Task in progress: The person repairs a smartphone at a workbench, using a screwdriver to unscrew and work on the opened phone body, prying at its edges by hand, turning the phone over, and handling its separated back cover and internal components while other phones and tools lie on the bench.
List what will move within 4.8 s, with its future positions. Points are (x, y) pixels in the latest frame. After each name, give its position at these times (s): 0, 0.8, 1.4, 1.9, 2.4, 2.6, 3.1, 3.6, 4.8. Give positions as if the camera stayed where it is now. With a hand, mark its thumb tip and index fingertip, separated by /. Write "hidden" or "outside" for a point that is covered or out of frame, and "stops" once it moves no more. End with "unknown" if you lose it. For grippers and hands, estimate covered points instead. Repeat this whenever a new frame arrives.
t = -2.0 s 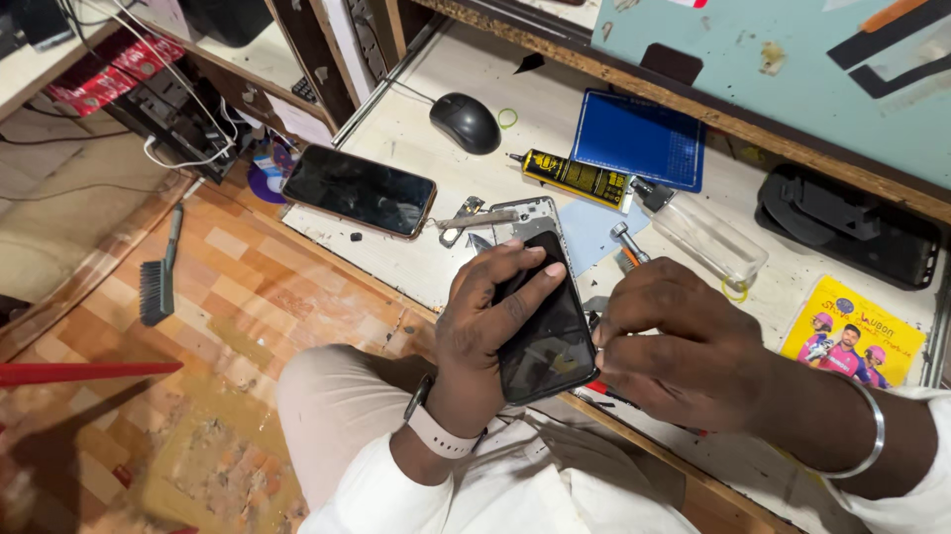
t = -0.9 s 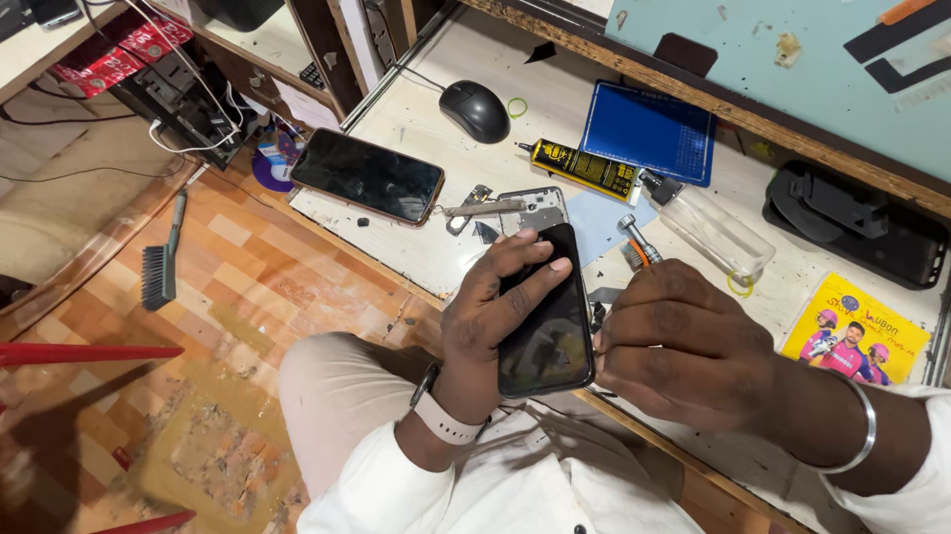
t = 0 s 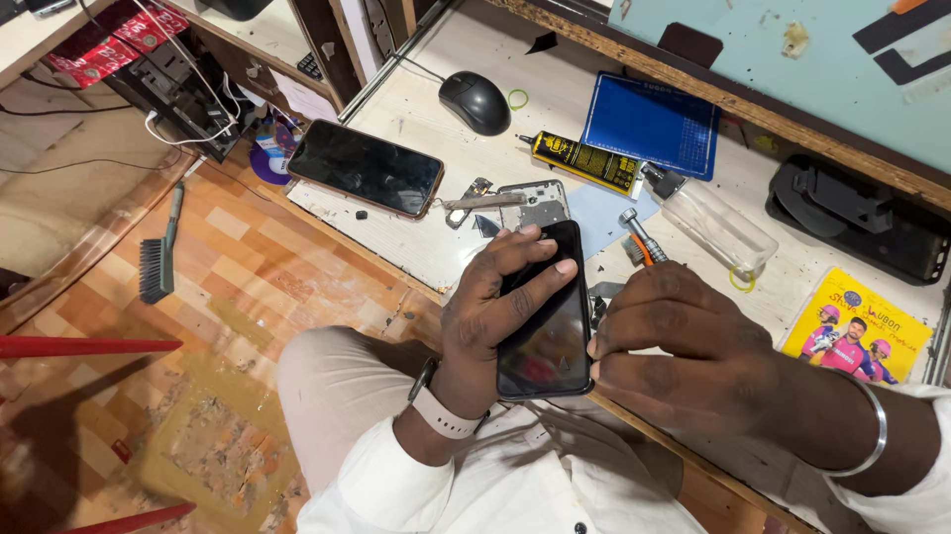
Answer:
black smartphone with open back: (542, 314) (543, 322) (539, 379) (543, 390) (546, 396) (540, 370) (563, 285) (585, 292) (589, 225)
left hand: (546, 303)/(574, 267) (548, 303)/(565, 272) (572, 357)/(577, 325) (585, 375)/(586, 344) (593, 385)/(594, 345) (586, 348)/(585, 308) (589, 284)/(611, 235) (599, 311)/(604, 244) (550, 253)/(542, 237)
right hand: (593, 377)/(608, 366) (584, 326)/(625, 325) (624, 312)/(642, 291) (624, 336)/(658, 320) (619, 347)/(665, 327) (609, 312)/(645, 287) (613, 281)/(633, 252) (595, 317)/(642, 311) (631, 238)/(673, 195)

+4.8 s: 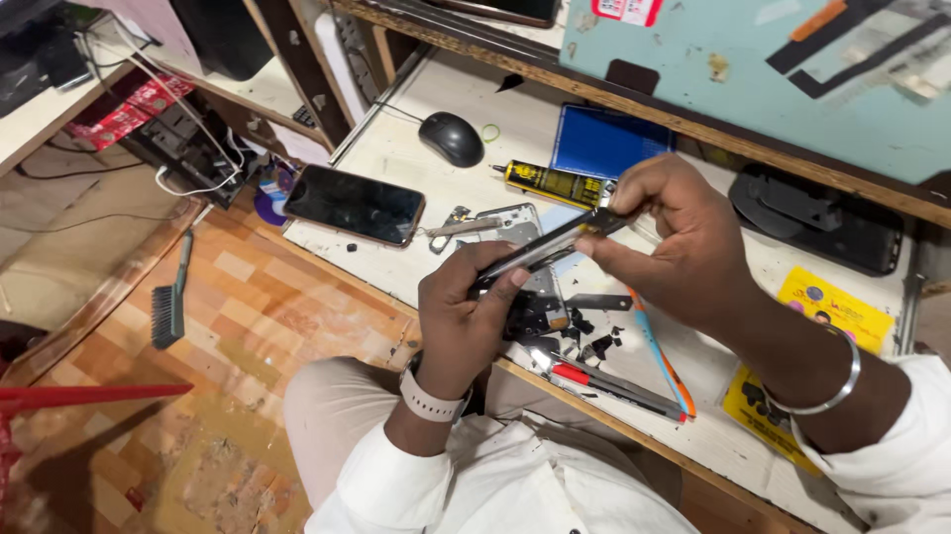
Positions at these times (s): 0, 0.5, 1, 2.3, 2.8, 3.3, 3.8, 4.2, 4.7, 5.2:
black smartphone with open back: (553, 242) (555, 258) (554, 261) (534, 257) (524, 258) (505, 234) (469, 270) (497, 275) (510, 246) (505, 238)
left hand: (522, 270)/(513, 255) (527, 274)/(522, 255) (522, 276)/(518, 259) (508, 265)/(485, 231) (486, 262)/(477, 227) (459, 266)/(445, 197) (398, 266)/(504, 238) (435, 275)/(525, 240) (536, 291)/(518, 211) (534, 263)/(500, 217)
right hand: (590, 251)/(622, 209) (589, 260)/(630, 225) (589, 266)/(632, 232) (596, 254)/(598, 204) (607, 257)/(586, 207) (585, 260)/(575, 202) (528, 356)/(536, 301) (525, 363)/(541, 317) (553, 336)/(570, 310) (582, 291)/(560, 276)

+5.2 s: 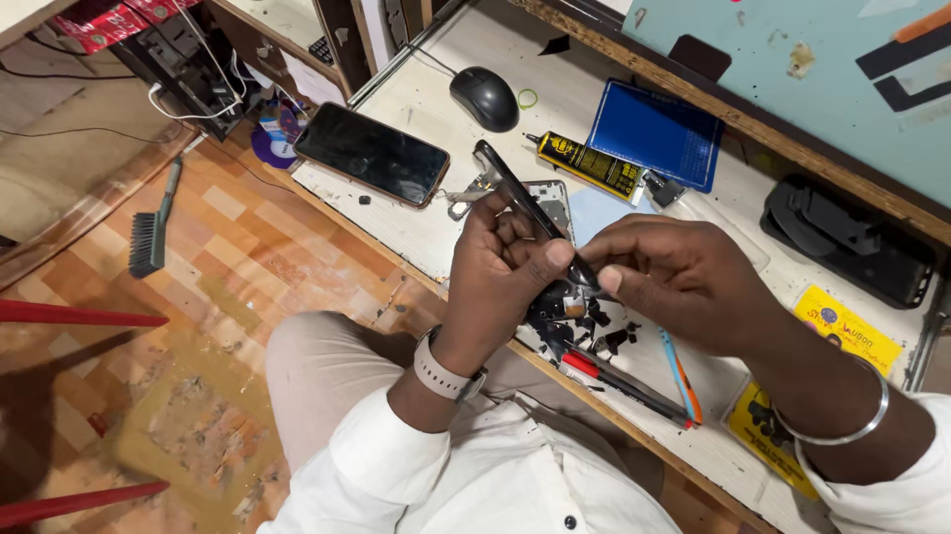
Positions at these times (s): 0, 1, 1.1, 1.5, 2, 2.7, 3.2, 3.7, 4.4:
black smartphone with open back: (535, 214) (516, 199) (510, 196) (524, 205) (521, 210) (513, 219) (511, 221) (512, 222) (518, 229)
flat metal pry tool: (619, 295) (619, 295) (619, 295) (601, 301) (607, 285) (601, 263) (607, 269) (588, 255) (591, 258)
blue and orange toothbrush: (673, 356) (673, 356) (673, 356) (673, 356) (671, 358) (745, 366) stops
left hand: (563, 244)/(530, 190) (532, 235)/(491, 188) (520, 228)/(488, 184) (526, 233)/(506, 180) (523, 235)/(513, 176) (517, 240)/(516, 209) (514, 243)/(511, 212) (517, 242)/(508, 206) (523, 237)/(510, 199)
right hand: (611, 282)/(587, 262) (628, 249)/(621, 237) (628, 291)/(628, 272) (610, 310)/(625, 303) (613, 300)/(604, 284) (587, 263)/(589, 257) (584, 263)/(589, 261) (586, 262)/(591, 260) (576, 272)/(575, 275)

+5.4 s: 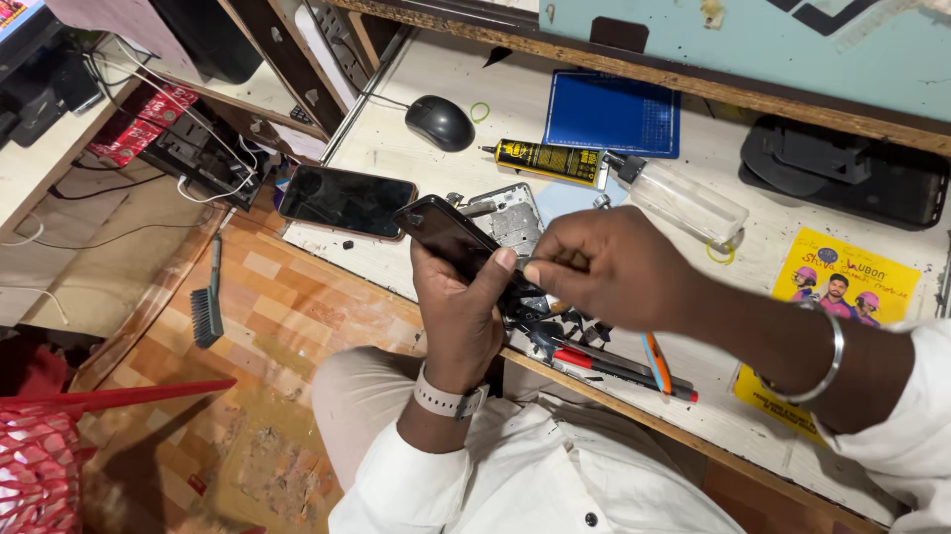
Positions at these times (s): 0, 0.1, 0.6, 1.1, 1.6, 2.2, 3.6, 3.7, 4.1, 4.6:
flat metal pry tool: (547, 264) (558, 280) (531, 282) (544, 265) (558, 289) (547, 290) (540, 265) (540, 266) (540, 284) (542, 261)
left hand: (508, 255)/(458, 215) (505, 255)/(453, 217) (504, 251)/(451, 229) (510, 248)/(453, 217) (505, 257)/(443, 222) (506, 251)/(445, 233) (510, 254)/(451, 221) (508, 256)/(447, 216) (504, 258)/(441, 221) (514, 257)/(450, 221)
right hand: (533, 277)/(546, 285) (533, 285)/(549, 278) (536, 293)/(559, 304) (541, 278)/(556, 286) (536, 291)/(548, 287) (528, 292)/(544, 293) (537, 277)/(548, 288) (539, 278)/(547, 287) (533, 293)/(555, 294) (540, 276)/(551, 283)

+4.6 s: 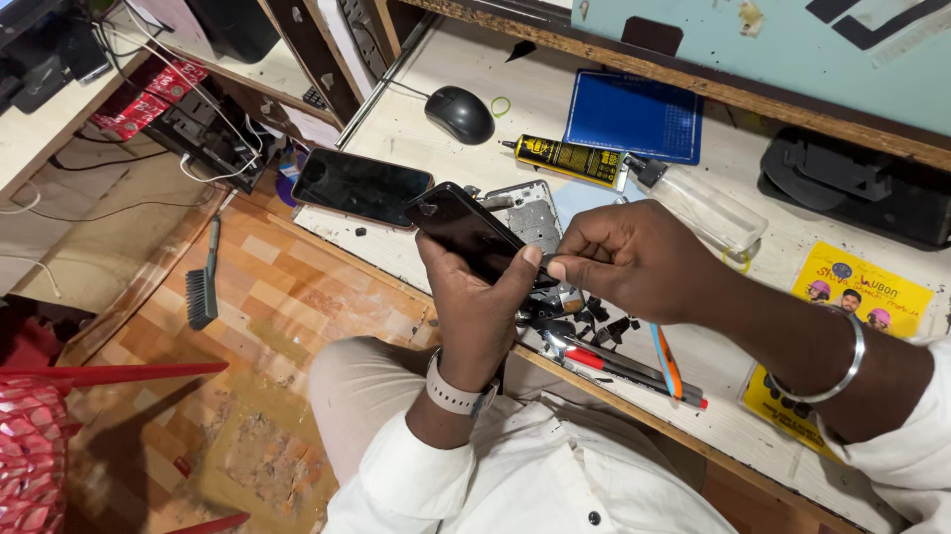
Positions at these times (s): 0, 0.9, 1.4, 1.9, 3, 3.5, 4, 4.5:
black smartphone with open back: (478, 237) (485, 262) (496, 268) (498, 261) (473, 239) (476, 245) (471, 245) (466, 246)
flat metal pry tool: (559, 260) (580, 283) (580, 297) (593, 273) (579, 294) (570, 283) (574, 294) (562, 281)
left hand: (532, 253)/(469, 213) (552, 273)/(480, 237) (557, 281)/(470, 231) (565, 270)/(484, 236) (523, 256)/(468, 219) (539, 260)/(471, 228) (528, 258)/(462, 224) (519, 260)/(455, 226)
right hand: (556, 274)/(567, 282) (556, 285)/(558, 278) (561, 298)/(580, 301) (570, 285)/(575, 276) (556, 296)/(565, 291) (558, 293)/(575, 290) (560, 297)/(578, 297) (552, 294)/(560, 310)

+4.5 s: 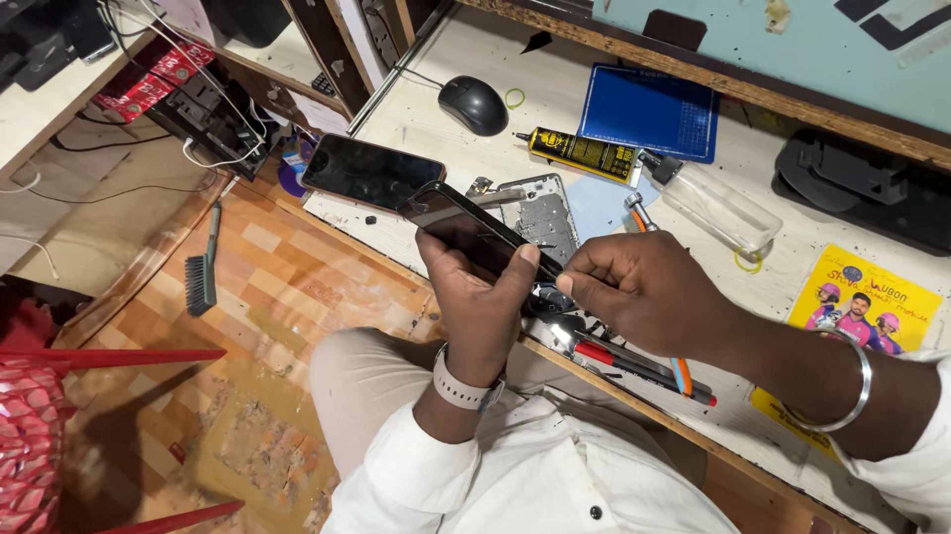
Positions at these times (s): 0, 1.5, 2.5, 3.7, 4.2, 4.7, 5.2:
black smartphone with open back: (478, 237) (470, 244) (454, 249) (505, 242) (529, 255) (542, 252) (542, 254)
flat metal pry tool: (574, 276) (546, 290) (540, 299) (600, 279) (582, 270) (631, 266) (608, 269)
left hand: (531, 253)/(468, 217) (507, 260)/(452, 192) (488, 266)/(454, 196) (574, 271)/(505, 217) (591, 288)/(505, 192) (599, 289)/(512, 201) (593, 297)/(526, 216)
right hand: (563, 288)/(570, 304) (548, 302)/(556, 305) (534, 309)/(555, 309) (582, 286)/(577, 276) (607, 286)/(583, 266) (605, 266)/(603, 255) (596, 270)/(594, 260)

